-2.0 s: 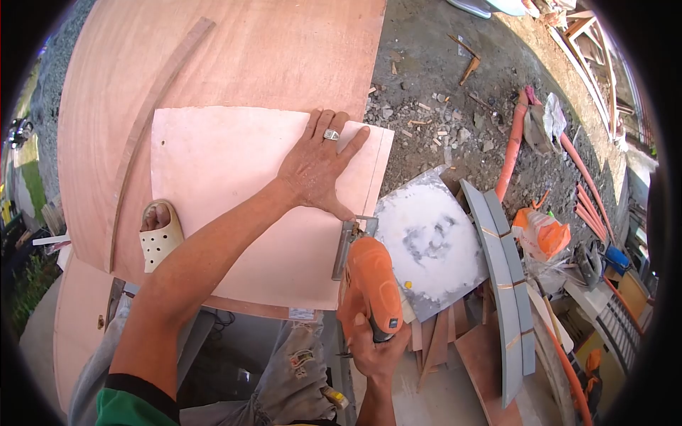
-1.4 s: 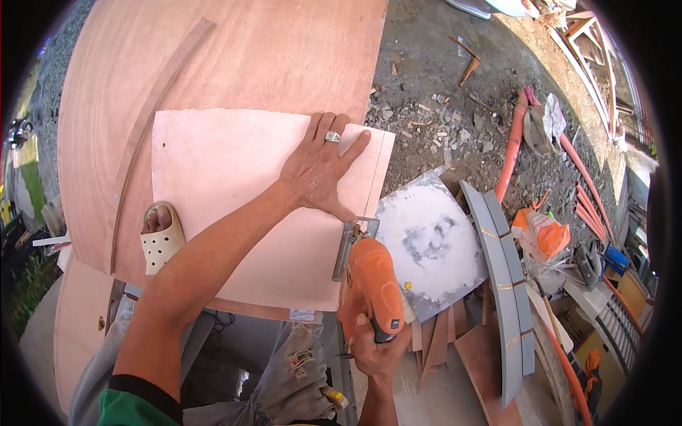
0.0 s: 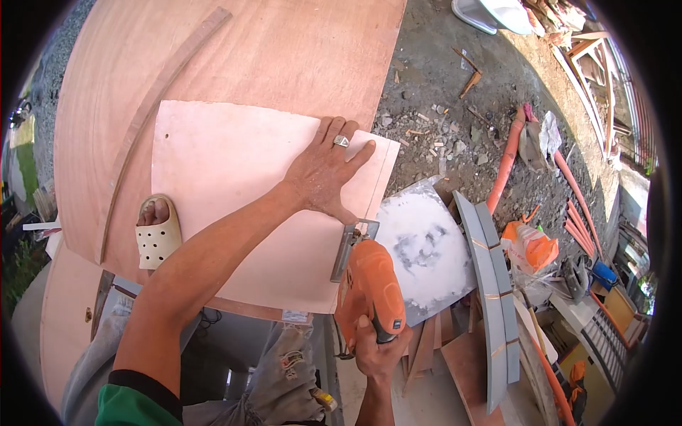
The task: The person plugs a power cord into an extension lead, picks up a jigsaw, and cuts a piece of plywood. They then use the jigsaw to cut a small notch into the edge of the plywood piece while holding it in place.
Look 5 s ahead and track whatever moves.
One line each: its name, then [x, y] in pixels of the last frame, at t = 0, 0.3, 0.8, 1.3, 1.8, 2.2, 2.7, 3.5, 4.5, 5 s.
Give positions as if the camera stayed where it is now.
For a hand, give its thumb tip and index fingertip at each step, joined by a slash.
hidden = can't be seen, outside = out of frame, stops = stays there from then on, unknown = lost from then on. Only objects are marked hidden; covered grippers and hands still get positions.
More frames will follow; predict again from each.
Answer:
right hand: [361, 318]/[367, 314] [360, 319]/[368, 315] [362, 316]/[369, 313] [362, 316]/[375, 306] [364, 314]/[373, 309] [365, 312]/[370, 309] [366, 311]/[372, 307] [366, 310]/[375, 302] [367, 311]/[383, 299] [371, 307]/[372, 306]

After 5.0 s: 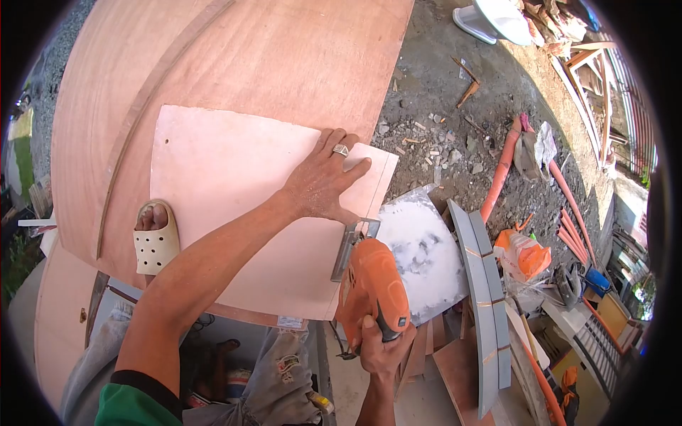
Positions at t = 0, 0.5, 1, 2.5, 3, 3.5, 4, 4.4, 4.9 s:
left hand: [357, 225]/[361, 163] [356, 223]/[361, 164] [356, 221]/[363, 165] [354, 216]/[361, 161] [355, 212]/[358, 162] [355, 211]/[357, 163] [355, 208]/[352, 164] [356, 210]/[351, 163] [357, 205]/[347, 167]
right hand: [367, 316]/[368, 315] [366, 316]/[373, 310] [368, 315]/[372, 309] [370, 312]/[373, 308] [371, 312]/[374, 309] [370, 310]/[375, 306] [370, 310]/[376, 302] [376, 307]/[385, 296] [371, 306]/[379, 300]

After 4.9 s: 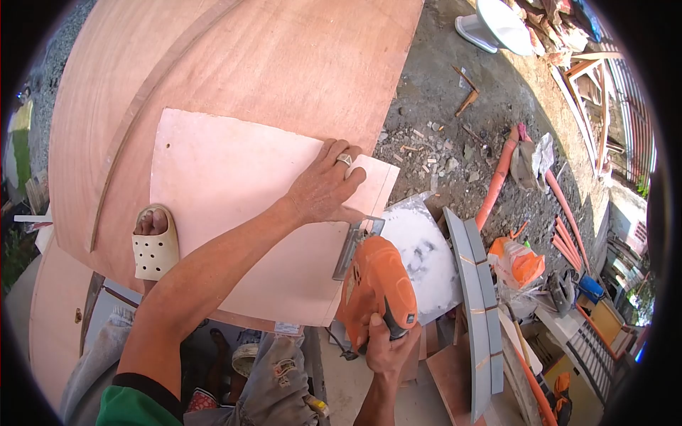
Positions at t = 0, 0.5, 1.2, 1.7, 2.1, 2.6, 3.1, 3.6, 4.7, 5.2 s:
left hand: [357, 215]/[349, 178] [359, 214]/[348, 178] [359, 213]/[344, 180] [359, 214]/[347, 177] [359, 214]/[346, 178] [358, 218]/[357, 152] stops
right hand: [371, 315]/[378, 309] [375, 313]/[378, 306] [372, 312]/[381, 304] [375, 312]/[383, 300] [378, 312]/[392, 298] [382, 302]/[383, 306] [380, 304]/[378, 299] [380, 302]/[378, 301] [384, 299]/[381, 299] [385, 297]/[382, 297]

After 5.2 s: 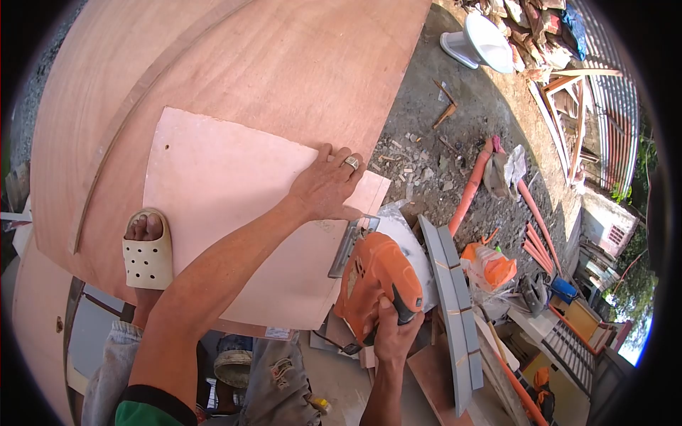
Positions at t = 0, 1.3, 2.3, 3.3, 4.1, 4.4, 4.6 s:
right hand: [384, 297]/[379, 297] [386, 294]/[383, 292] [387, 291]/[385, 289] [389, 287]/[387, 286] stops

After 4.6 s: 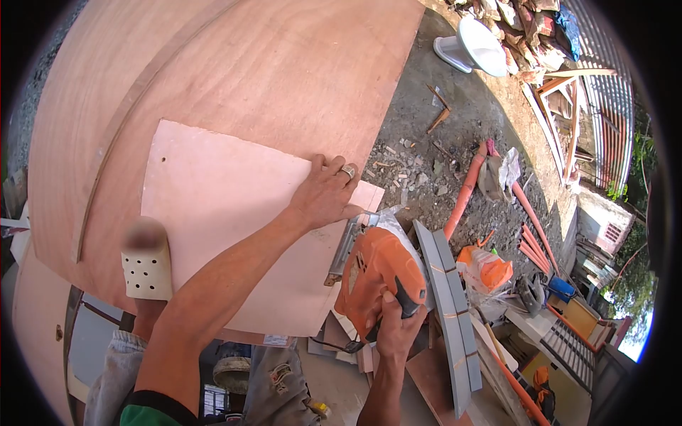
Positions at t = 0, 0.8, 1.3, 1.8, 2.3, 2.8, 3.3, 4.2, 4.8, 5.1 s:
right hand: [387, 291]/[382, 291] [388, 288]/[383, 289] [389, 287]/[385, 287] [390, 286]/[385, 286] [391, 285]/[386, 285] [391, 284]/[388, 283] [393, 284]/[391, 279] [394, 281]/[391, 277] stops

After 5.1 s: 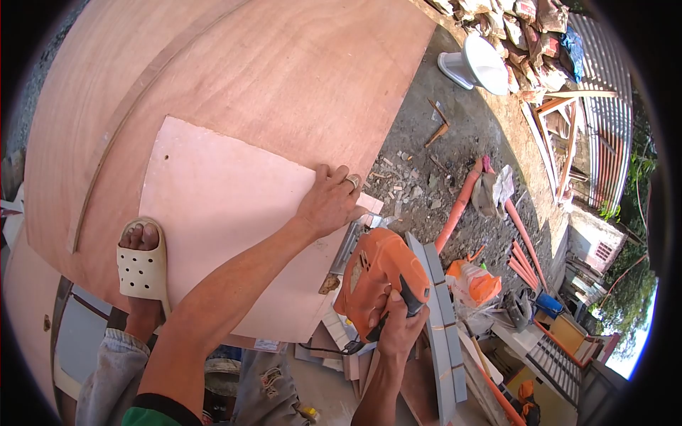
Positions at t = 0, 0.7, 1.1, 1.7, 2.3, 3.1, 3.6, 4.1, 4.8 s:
orange jigsaw: [377, 275] [378, 273] [380, 272] [381, 272] [382, 270] [384, 269] [384, 267] stops
right hand: [394, 290]/[389, 287] [397, 287]/[388, 293] [398, 287]/[391, 285] [399, 286]/[391, 282] [400, 284]/[392, 282] [403, 282]/[395, 277] [402, 280]/[393, 280] [403, 279]/[396, 276] [405, 275]/[398, 276]

